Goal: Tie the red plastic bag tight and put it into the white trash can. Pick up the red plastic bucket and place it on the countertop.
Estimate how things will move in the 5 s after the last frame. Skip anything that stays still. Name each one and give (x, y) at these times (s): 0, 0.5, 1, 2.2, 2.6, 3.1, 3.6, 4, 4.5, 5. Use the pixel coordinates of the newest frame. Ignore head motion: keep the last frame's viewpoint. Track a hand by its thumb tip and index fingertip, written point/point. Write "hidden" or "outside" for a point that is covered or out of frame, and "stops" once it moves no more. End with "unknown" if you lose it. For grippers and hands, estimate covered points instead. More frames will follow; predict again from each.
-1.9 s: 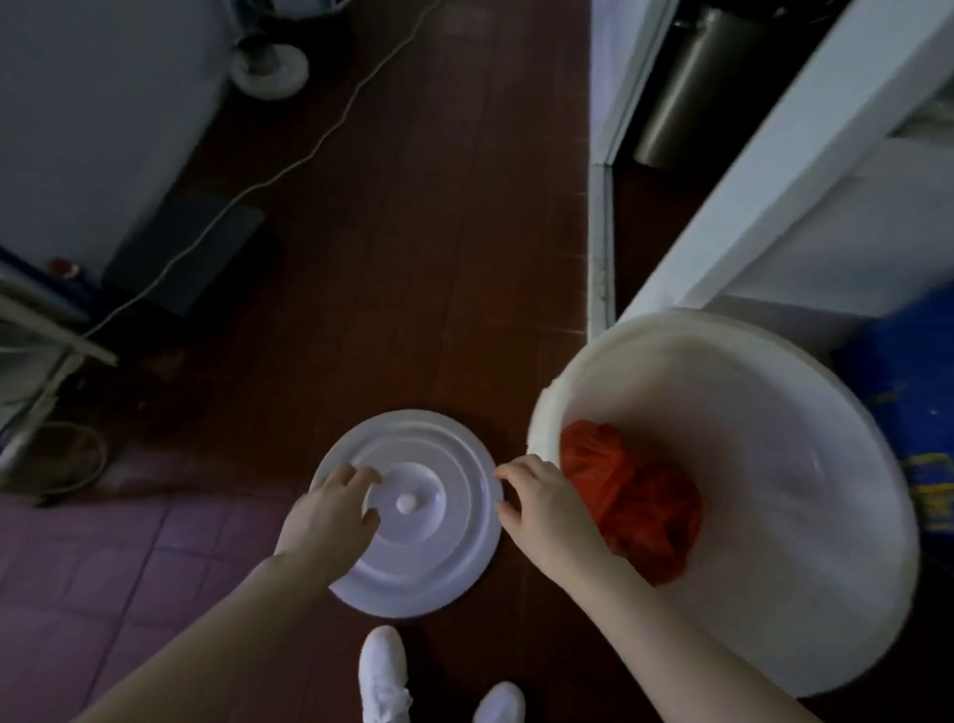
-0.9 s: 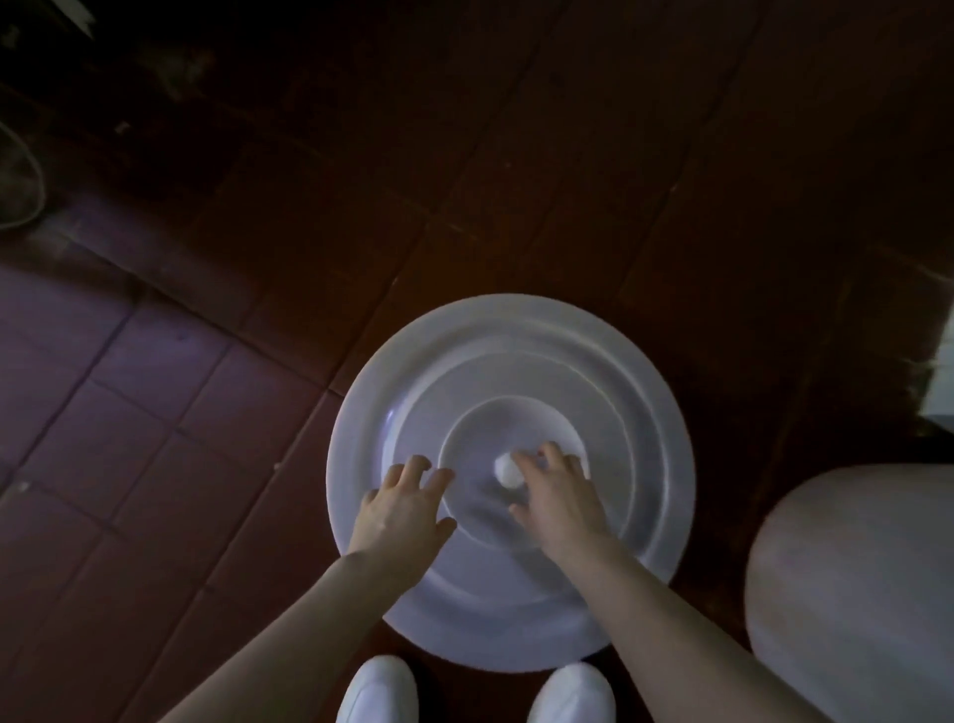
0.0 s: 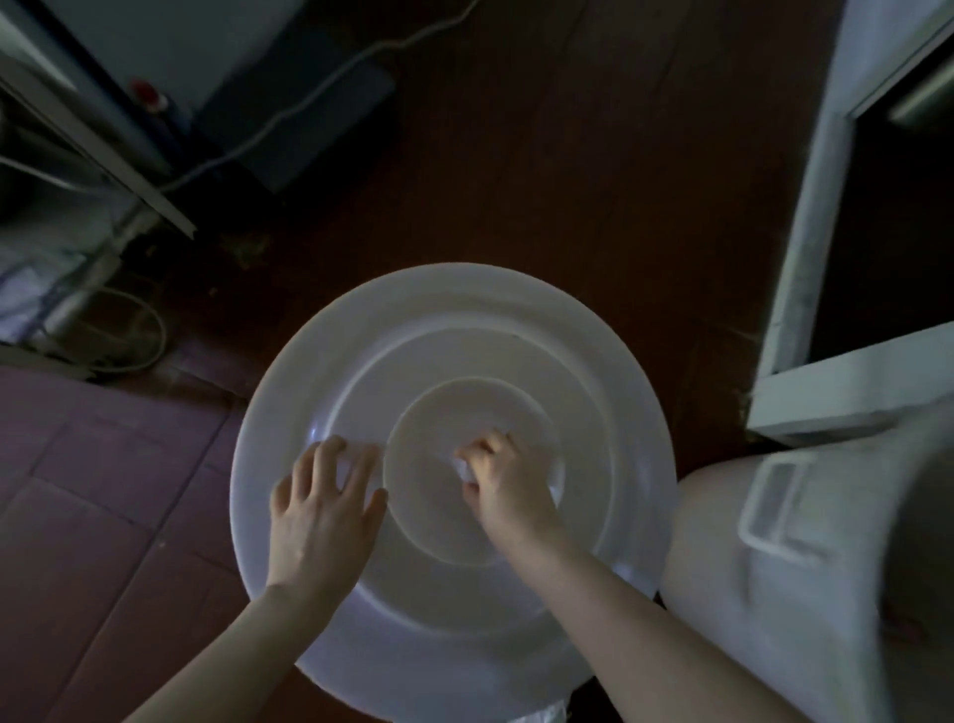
white round trash can lid: (459, 484) (852, 587) outside outside outside outside hidden hidden hidden hidden
left hand: (376, 510)/(366, 462) (718, 653)/(628, 516) outside outside outside unknown
right hand: (467, 471)/(459, 454) (849, 603)/(839, 559) outside outside outside unknown

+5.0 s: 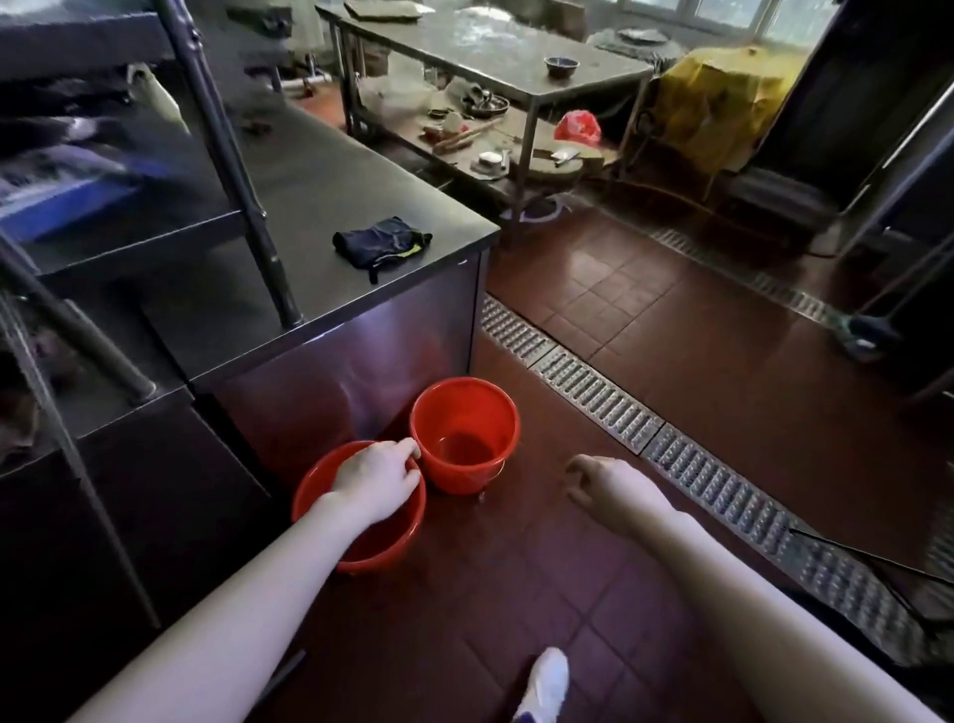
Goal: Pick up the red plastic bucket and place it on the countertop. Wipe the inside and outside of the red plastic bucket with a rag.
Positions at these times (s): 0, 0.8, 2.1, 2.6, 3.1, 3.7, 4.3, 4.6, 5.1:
red plastic bucket: (465, 434) (462, 435) (583, 302) (572, 163) (434, 83) (291, 93) (265, 124) (272, 127) (266, 119)
left hand: (418, 465)/(418, 453) (443, 430)/(435, 423) (531, 272)/(530, 260) (536, 153)/(534, 137) (418, 90)/(408, 70) (333, 94)/(317, 68) (320, 97)/(311, 92) (314, 86)/(301, 91) (379, 187)/(369, 194)
right hand: (563, 489)/(566, 471) (515, 399)/(514, 395) (648, 262)/(641, 249) (640, 128)/(634, 110) (499, 47)/(488, 27) (340, 39)/(322, 22) (252, 42)/(232, 34) (274, 58)/(253, 52) (373, 106)/(369, 109)

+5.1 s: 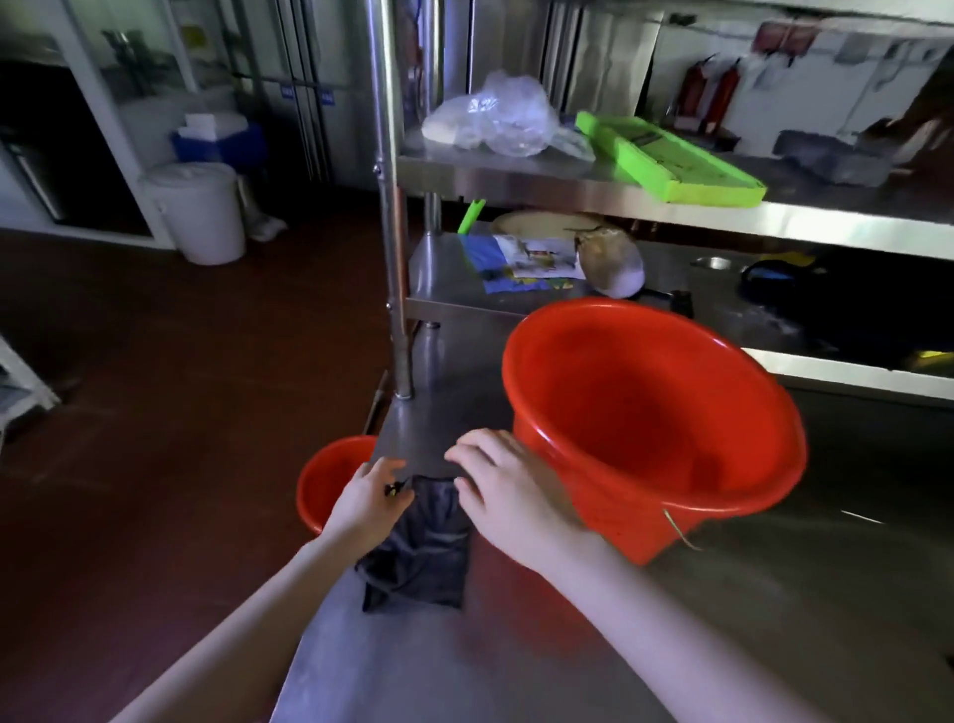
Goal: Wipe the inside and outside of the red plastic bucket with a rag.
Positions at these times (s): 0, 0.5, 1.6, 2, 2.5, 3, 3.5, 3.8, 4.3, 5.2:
red plastic bucket: (641, 432) (641, 432) (641, 432) (641, 432) (623, 443) (632, 448) (638, 448) (623, 445) (620, 440) (599, 442)
dark gray rag with yellow trim: (420, 544) (422, 533) (499, 556) (682, 485) (684, 517) (691, 533) (748, 496) (706, 524) (692, 528) (735, 473)
left hand: (409, 492)/(403, 461) (395, 620)/(403, 569) (520, 492)/(531, 475) (654, 406)/(656, 374) (550, 437)/(566, 422) (673, 526)/(639, 495) (626, 503)/(634, 477) (625, 516)/(610, 471) (662, 526)/(650, 490) (659, 529)/(642, 500)
right hand: (463, 480)/(452, 460) (428, 600)/(428, 564) (561, 536)/(544, 503) (731, 419)/(741, 392) (699, 466)/(703, 495) (693, 489)/(704, 534) (765, 448)/(765, 489) (733, 477)/(732, 513) (696, 483)/(697, 521) (749, 441)/(748, 465)

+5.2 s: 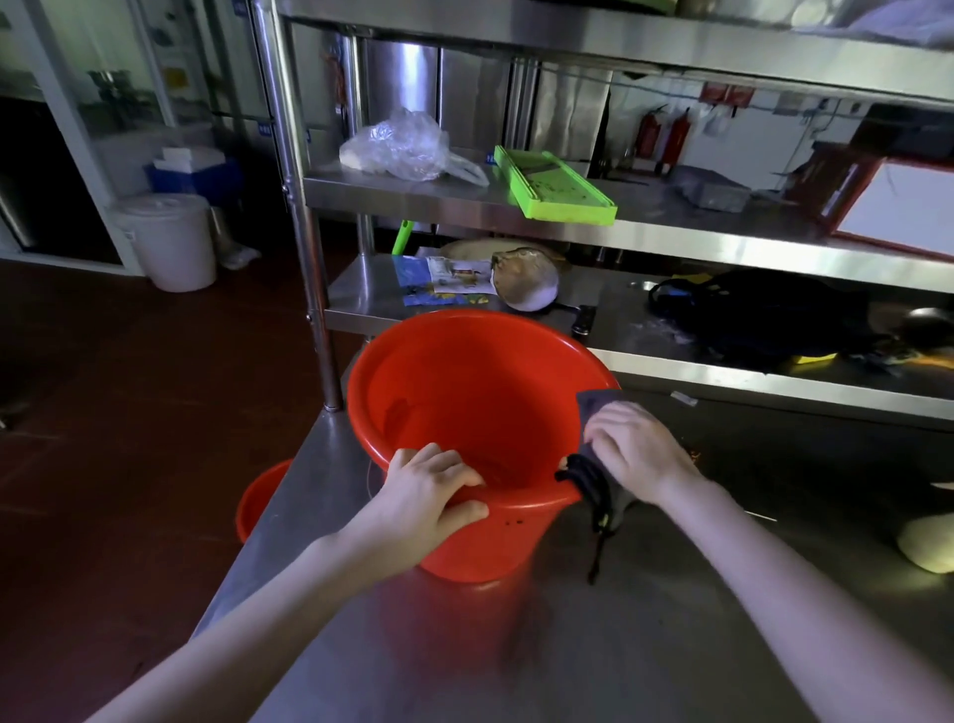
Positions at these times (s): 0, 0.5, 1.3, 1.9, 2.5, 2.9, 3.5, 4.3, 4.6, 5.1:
red plastic bucket: (481, 437) (483, 444) (472, 444) (467, 437) (470, 436) (473, 430) (465, 422) (434, 435) (424, 442) (429, 435)
dark gray rag with yellow trim: (602, 462) (573, 488) (585, 470) (575, 469) (577, 467) (530, 520) (540, 496) (500, 524) (546, 450) (511, 525)
left hand: (493, 500)/(489, 478) (430, 492)/(435, 455) (418, 498)/(422, 478) (468, 503)/(462, 490) (396, 467)/(394, 445) (414, 488)/(410, 471) (453, 498)/(445, 479) (404, 516)/(376, 493) (415, 524)/(390, 502) (366, 526)/(356, 484)
right hand: (596, 427)/(600, 450) (565, 448)/(568, 475) (578, 433)/(578, 456) (567, 439)/(572, 462) (567, 432)/(565, 460) (482, 466)/(482, 500) (503, 459)/(507, 498) (424, 481)/(437, 516) (537, 425)/(545, 450) (433, 493)/(452, 527)

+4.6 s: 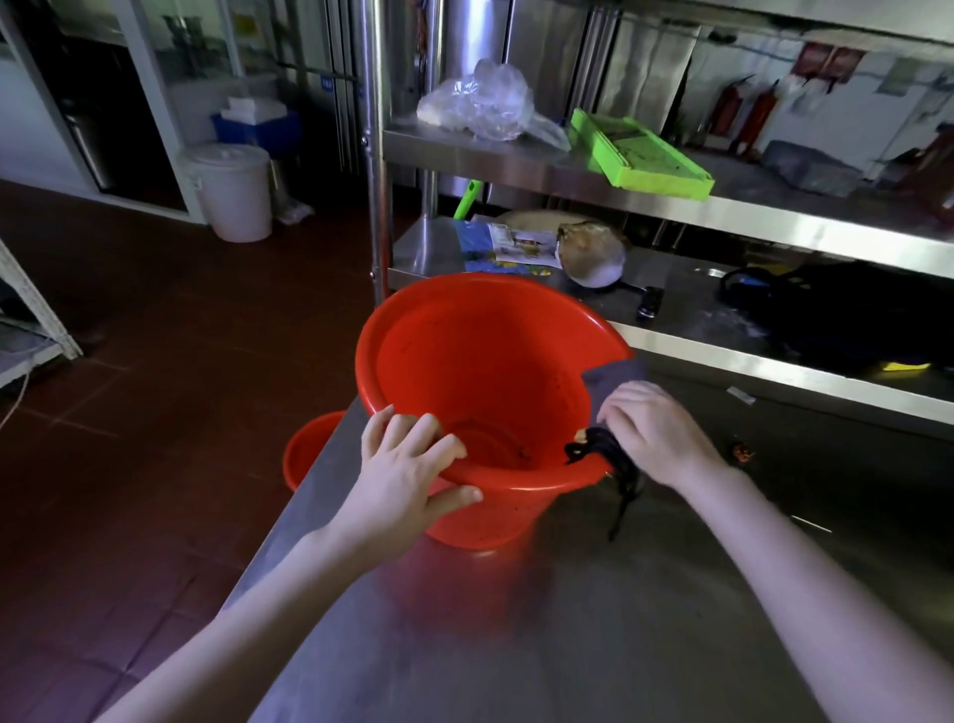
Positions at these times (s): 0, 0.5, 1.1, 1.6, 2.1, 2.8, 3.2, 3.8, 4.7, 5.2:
red plastic bucket: (495, 405) (501, 400) (507, 402) (511, 410) (512, 432) (486, 455) (480, 468) (505, 440) (502, 422) (512, 435)
dark gray rag with yellow trim: (613, 428) (577, 497) (558, 511) (616, 450) (546, 584) (546, 562) (523, 571) (470, 532) (488, 474) (443, 525)
left hand: (480, 484)/(454, 460) (435, 480)/(423, 439) (465, 476)/(441, 454) (473, 466)/(454, 445) (368, 426)/(380, 354) (366, 508)/(327, 457) (369, 523)/(316, 486) (399, 515)/(341, 480) (393, 510)/(340, 476) (382, 502)/(343, 469)
right hand: (608, 402)/(610, 428) (501, 456)/(514, 492) (487, 448)/(493, 483) (579, 427)/(588, 464) (401, 593)/(448, 575) (492, 600)/(490, 551) (473, 594)/(466, 561) (435, 521)/(434, 495) (465, 455)/(477, 434) (419, 530)/(420, 485)

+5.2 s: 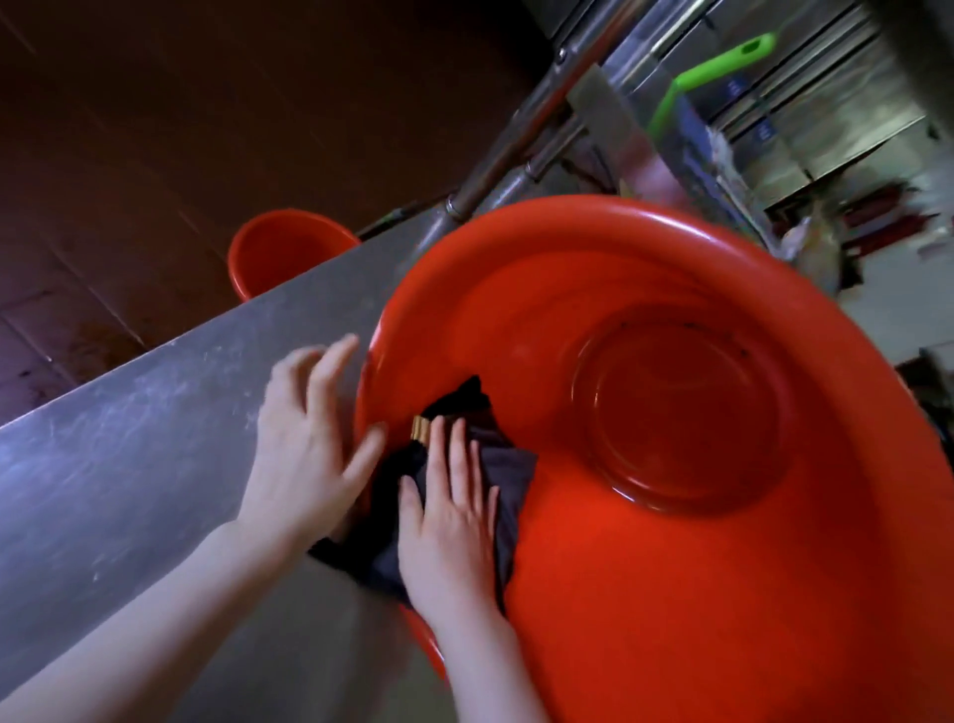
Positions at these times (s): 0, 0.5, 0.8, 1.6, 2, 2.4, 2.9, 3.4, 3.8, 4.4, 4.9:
red plastic bucket: (656, 470) (691, 504) (689, 492) (662, 475) (667, 476) (657, 462) (692, 525) (663, 456) (656, 459) (655, 463) (681, 496)
dark gray rag with yellow trim: (440, 499) (572, 556) (530, 495) (558, 423) (502, 474) (531, 441) (490, 564) (555, 433) (509, 466) (494, 479) (538, 547)
left hand: (379, 418)/(349, 331) (444, 472)/(412, 373) (447, 476)/(416, 378) (450, 476)/(417, 387) (430, 452)/(419, 394) (438, 414)/(433, 358) (424, 463)/(425, 467) (430, 478)/(412, 478) (425, 480)/(404, 480) (418, 479)/(434, 427) (440, 456)/(461, 413)
right hand: (401, 482)/(438, 420) (522, 525)/(555, 484) (505, 463)/(539, 431) (555, 386)/(574, 383) (475, 452)/(511, 413) (521, 416)/(547, 392) (448, 548)/(482, 489) (538, 405)/(565, 393) (483, 440)/(516, 404) (462, 459)/(496, 415) (495, 514)/(534, 475)

